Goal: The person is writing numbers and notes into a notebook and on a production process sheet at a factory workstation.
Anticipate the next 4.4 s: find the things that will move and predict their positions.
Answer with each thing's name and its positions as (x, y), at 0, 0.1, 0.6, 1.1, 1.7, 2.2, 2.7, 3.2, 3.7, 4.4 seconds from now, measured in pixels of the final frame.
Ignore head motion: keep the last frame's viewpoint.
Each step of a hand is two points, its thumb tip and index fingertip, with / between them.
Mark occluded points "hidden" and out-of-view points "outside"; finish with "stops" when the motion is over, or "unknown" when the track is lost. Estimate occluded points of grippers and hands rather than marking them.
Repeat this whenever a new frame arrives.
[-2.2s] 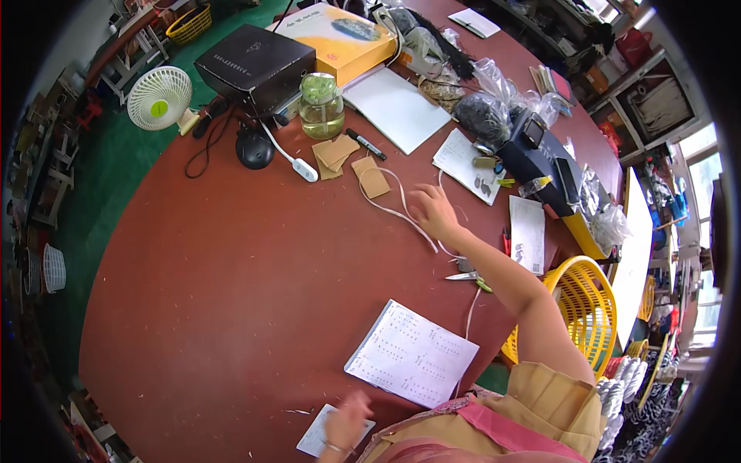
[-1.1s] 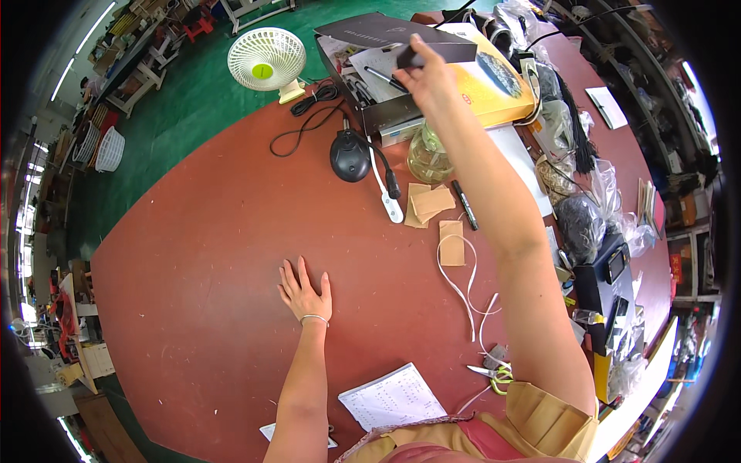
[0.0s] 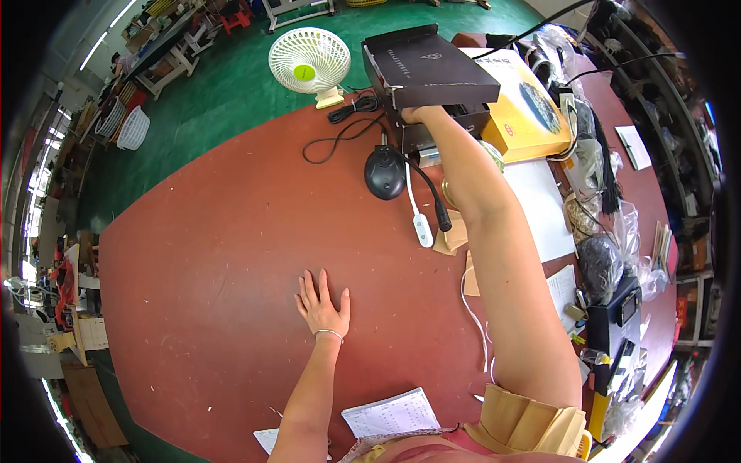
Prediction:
black cardboard box: (428, 79) (421, 78) (428, 97) (415, 91) (424, 104) (424, 104) hidden hidden hidden hidden
black gel pen: hidden hidden (469, 110) (469, 100) (489, 202) (446, 457) outside outside (439, 454) (450, 454)
white notebook: (391, 417) (391, 417) (391, 417) (391, 417) (391, 417) (391, 417) (391, 417) (401, 430) (374, 408) (383, 419)
right hand: (393, 96)/(399, 88) (389, 99)/(396, 102) (457, 144)/(464, 134) (453, 111)/(482, 107) (489, 207)/(484, 177) (475, 455)/(451, 431) outside outside (436, 436)/(441, 432) (443, 438)/(451, 430)

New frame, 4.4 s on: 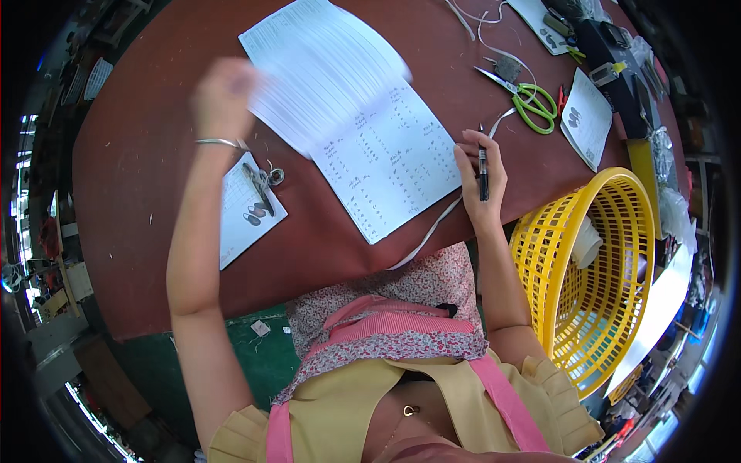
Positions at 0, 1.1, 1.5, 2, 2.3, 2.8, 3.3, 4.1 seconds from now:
black gel pen: (483, 167) (491, 168) (494, 168) (487, 164) (489, 167) (465, 165) (350, 101) (341, 36)
white notebook: (361, 118) (356, 110) (351, 108) (360, 125) (348, 105) (338, 127) (332, 118) (315, 99)
production process sheet with metal clip: (245, 208) (245, 208) (245, 208) (245, 208) (245, 208) (245, 208) (232, 216) (228, 180)
left hand: (258, 84)/(247, 77) (359, 175)/(356, 110) (379, 227)/(380, 209) (268, 87)/(252, 79) (392, 233)/(394, 190) (413, 253)/(410, 228) (296, 200)/(267, 161) (327, 163)/(314, 133)
right hand: (461, 150)/(470, 137) (470, 147)/(475, 138) (476, 145)/(477, 137) (463, 149)/(473, 135) (462, 154)/(474, 137) (445, 155)/(446, 137) (332, 105)/(333, 78) (325, 37)/(334, 27)

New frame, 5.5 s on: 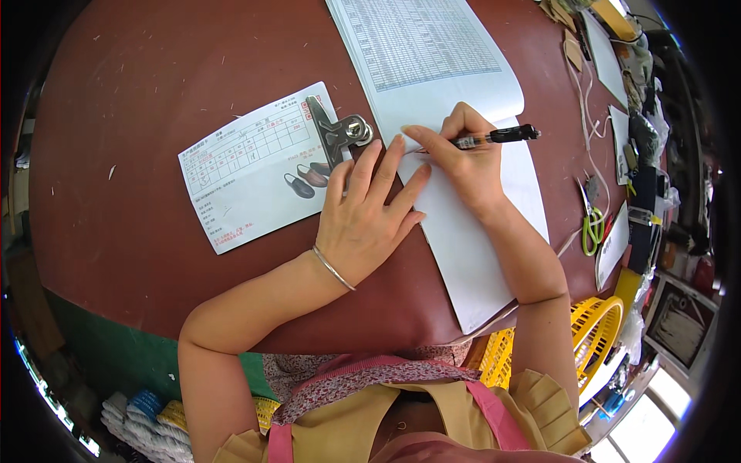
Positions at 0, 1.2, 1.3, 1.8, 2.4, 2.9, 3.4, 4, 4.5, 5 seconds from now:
black gel pen: (477, 140) (466, 151) (465, 152) (465, 154) (478, 133) (465, 146) (468, 154) stops

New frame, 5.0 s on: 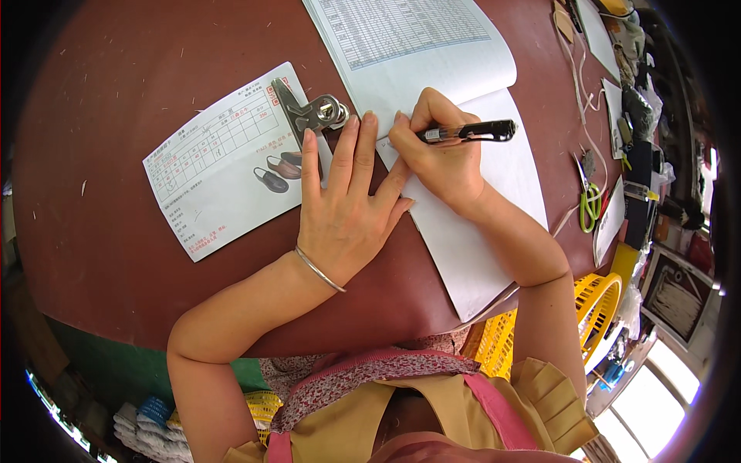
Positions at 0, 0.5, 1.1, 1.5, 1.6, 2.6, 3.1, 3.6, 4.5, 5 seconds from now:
black gel pen: (456, 134) (458, 133) (461, 132) (461, 130) (461, 131) (483, 101) (560, 199) (577, 333) (474, 104) (472, 107)
right hand: (397, 121)/(425, 136) (397, 121)/(427, 136) (399, 117)/(428, 135) (400, 119)/(427, 133) (401, 119)/(428, 134) (428, 87)/(451, 99) (540, 234)/(495, 241) (587, 428)/(542, 431) (426, 100)/(458, 110) (406, 117)/(445, 116)

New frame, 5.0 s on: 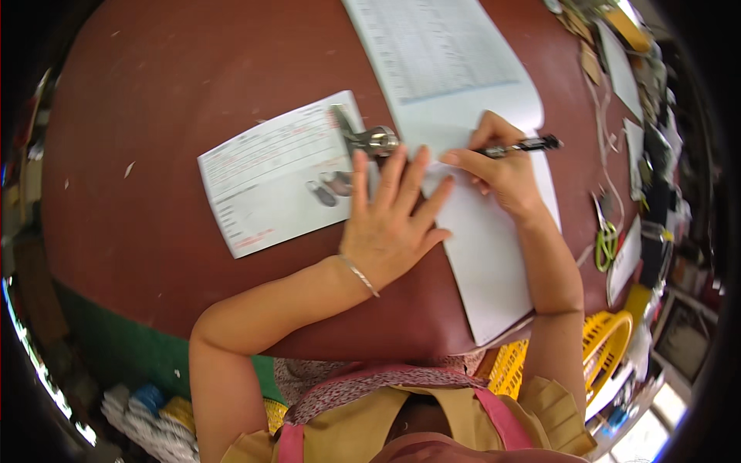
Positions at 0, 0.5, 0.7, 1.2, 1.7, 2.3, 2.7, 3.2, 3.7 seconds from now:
black gel pen: (507, 149) (506, 166) (507, 165) (507, 167) (512, 162) stops
right hand: (450, 153)/(484, 156) (454, 150)/(479, 169) (454, 149)/(478, 167) (455, 150)/(483, 169) (463, 146)/(486, 164) (470, 149)/(499, 165) (459, 147)/(484, 167) stops

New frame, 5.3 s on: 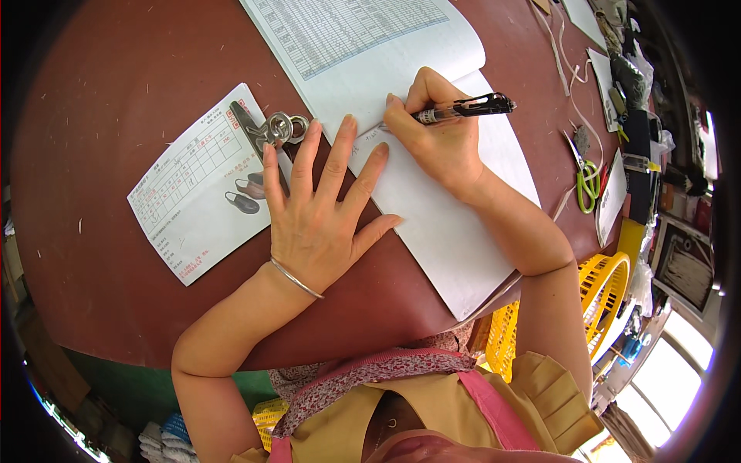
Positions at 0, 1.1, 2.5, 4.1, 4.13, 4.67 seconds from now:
black gel pen: (454, 111) (453, 111) (458, 124) (475, 125) (471, 124) (462, 122)
right hand: (387, 104)/(421, 120) (389, 106)/(418, 120) (396, 113)/(432, 126) (396, 118)/(426, 127) (404, 117)/(434, 128) (407, 115)/(439, 126)

